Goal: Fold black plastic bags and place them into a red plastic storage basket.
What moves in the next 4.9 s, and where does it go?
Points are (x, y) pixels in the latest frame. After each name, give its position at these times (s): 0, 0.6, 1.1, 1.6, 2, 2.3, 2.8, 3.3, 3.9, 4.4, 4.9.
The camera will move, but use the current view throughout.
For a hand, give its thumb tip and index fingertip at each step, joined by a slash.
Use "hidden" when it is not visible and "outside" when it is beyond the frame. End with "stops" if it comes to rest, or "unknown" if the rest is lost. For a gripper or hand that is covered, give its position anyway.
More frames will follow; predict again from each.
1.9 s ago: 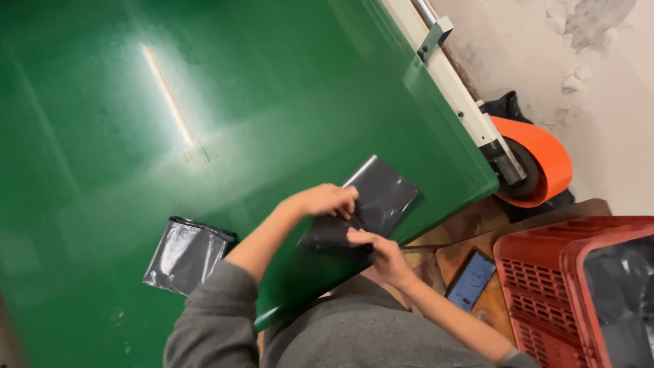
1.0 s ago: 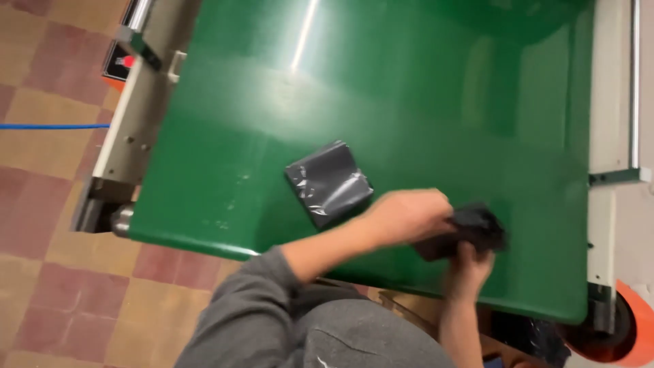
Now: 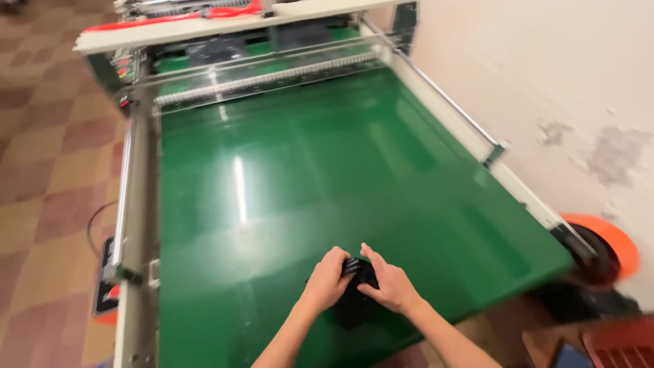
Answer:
black plastic bag: (357, 289) outside outside outside outside hidden hidden hidden hidden hidden hidden
black plastic bag: (355, 296) outside outside hidden hidden hidden hidden hidden hidden hidden hidden
black plastic bag: hidden hidden hidden hidden (268, 268) (268, 268) (273, 270) (301, 286) (299, 259) (296, 256) (295, 287)
left hand: (352, 274)/(347, 260) (489, 330)/(490, 309) (495, 360)/(494, 349) outside outside/(466, 356) outside/(325, 341) (323, 358)/(313, 342) outside (241, 229)/(234, 229) (269, 246)/(275, 242) (245, 302)/(232, 289)
right hand: (357, 289)/(368, 245) outside outside outside outside unknown

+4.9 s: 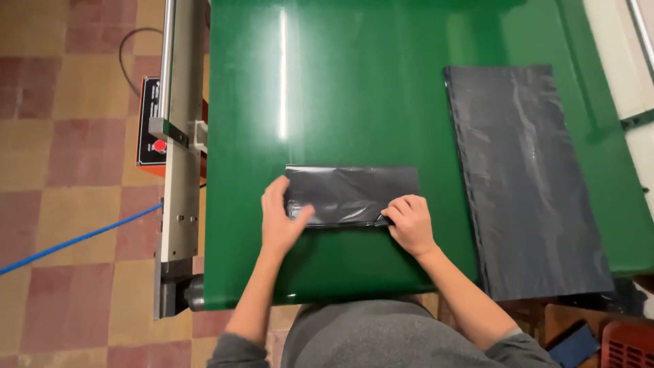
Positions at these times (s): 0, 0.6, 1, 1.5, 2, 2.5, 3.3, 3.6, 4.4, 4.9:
black plastic bag: (353, 196) (362, 218) (375, 199) (382, 197) stops
black plastic bag: (523, 179) (523, 179) (523, 179) (523, 179) (512, 179) (466, 165) (485, 172) (486, 174) (510, 194) (549, 190)
left hand: (300, 198)/(286, 179) (347, 232)/(341, 233) (357, 185)/(340, 186) (471, 284)/(502, 270) (513, 245)/(508, 239) (429, 109)/(412, 108) (414, 152)/(433, 152) (466, 189)/(445, 167) (497, 163)/(488, 180) (536, 179)/(532, 170)
right hand: (391, 217)/(387, 211) (357, 258)/(351, 243) (389, 215)/(383, 213) (528, 290)/(546, 261) (602, 265)/(595, 253) (519, 102)/(521, 97) (555, 183)/(558, 177) (540, 197)/(541, 190) (527, 216)/(518, 205) (535, 211)/(539, 202)

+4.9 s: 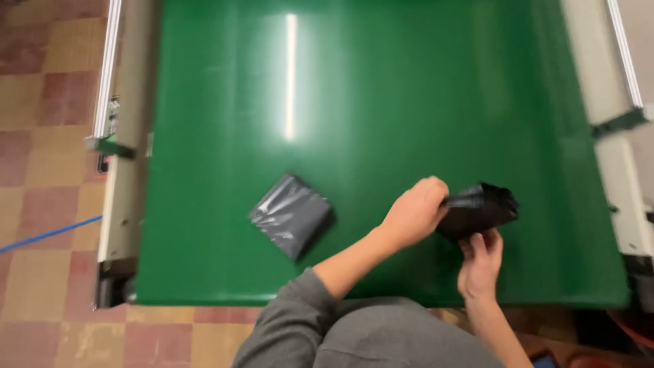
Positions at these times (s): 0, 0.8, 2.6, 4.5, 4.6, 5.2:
black plastic bag: (291, 216) (303, 227) hidden hidden hidden hidden
black plastic bag: (478, 211) (314, 217) hidden hidden hidden hidden
black plastic bag: hidden hidden hidden (244, 208) (271, 206) (294, 161)
left hand: (438, 202)/(434, 192) (303, 198)/(288, 184) unknown
right hand: (466, 232)/(472, 222) (313, 233)/(344, 210) outside unknown

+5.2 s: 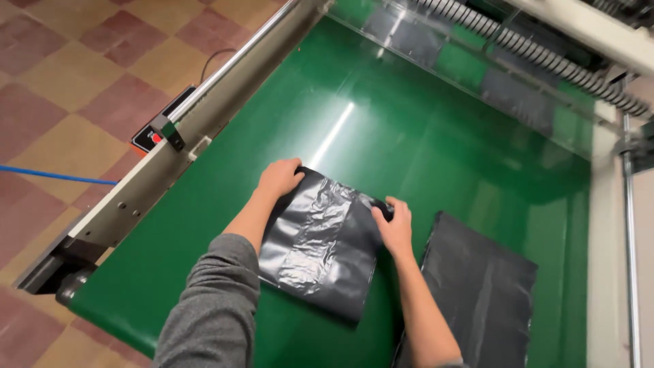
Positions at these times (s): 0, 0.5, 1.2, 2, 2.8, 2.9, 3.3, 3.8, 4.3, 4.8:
black plastic bag: (322, 243) (314, 250) (293, 269) (321, 316) (304, 302) stops
black plastic bag: (475, 302) (475, 302) (475, 302) (475, 302) (459, 357) (445, 361) (447, 338) (436, 318) (432, 338) (437, 351)
left hand: (301, 173)/(298, 166) (289, 205)/(304, 213) (245, 290)/(248, 272) (309, 296)/(300, 289) outside outside (442, 297)/(433, 291) (434, 252)/(420, 240) (392, 270)/(413, 290) outside/(405, 362)
right hand: (374, 209)/(385, 200) (354, 233)/(361, 223) (331, 317)/(331, 308) (336, 352)/(332, 343) outside outside (541, 360)/(545, 352) (492, 288)/(500, 276) outside/(511, 364) outside

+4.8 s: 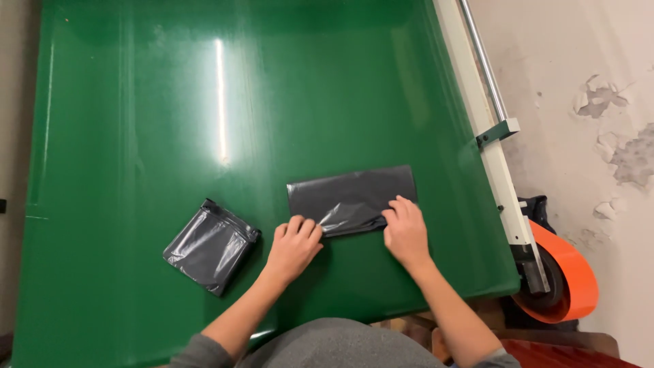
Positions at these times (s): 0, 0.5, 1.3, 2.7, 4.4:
black plastic bag: (212, 246) (212, 246) (212, 246) (228, 253) hidden
black plastic bag: (352, 201) (384, 213) (394, 215) (236, 244) outside
left hand: (319, 243)/(315, 228) (366, 194)/(360, 215) (375, 194)/(365, 185) (211, 224)/(196, 217) outside
right hand: (384, 225)/(379, 214) (389, 246)/(382, 233) (398, 226)/(399, 221) (232, 261)/(257, 236) outside

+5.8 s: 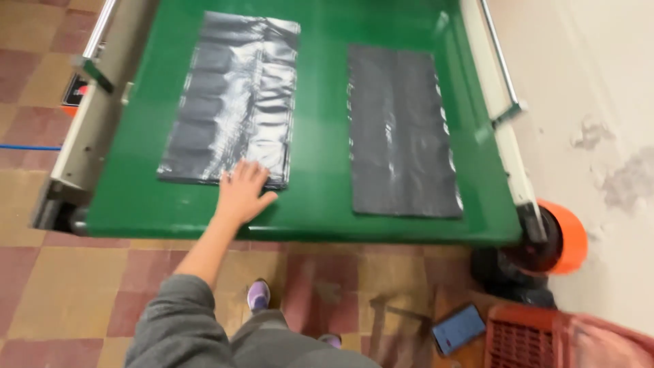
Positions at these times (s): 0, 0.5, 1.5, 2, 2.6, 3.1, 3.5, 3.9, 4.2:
black plastic bag: (237, 100) (210, 98) (265, 132) (266, 130) (240, 141) (244, 151) (252, 162) (274, 165) (264, 159)
left hand: (273, 197)/(263, 169) (253, 197)/(250, 173) (219, 89)/(215, 91) (221, 87)/(212, 86) (187, 131)/(209, 140) (240, 166)/(241, 137) (219, 195)/(218, 193) (251, 151)/(239, 154) (260, 145)/(250, 136)

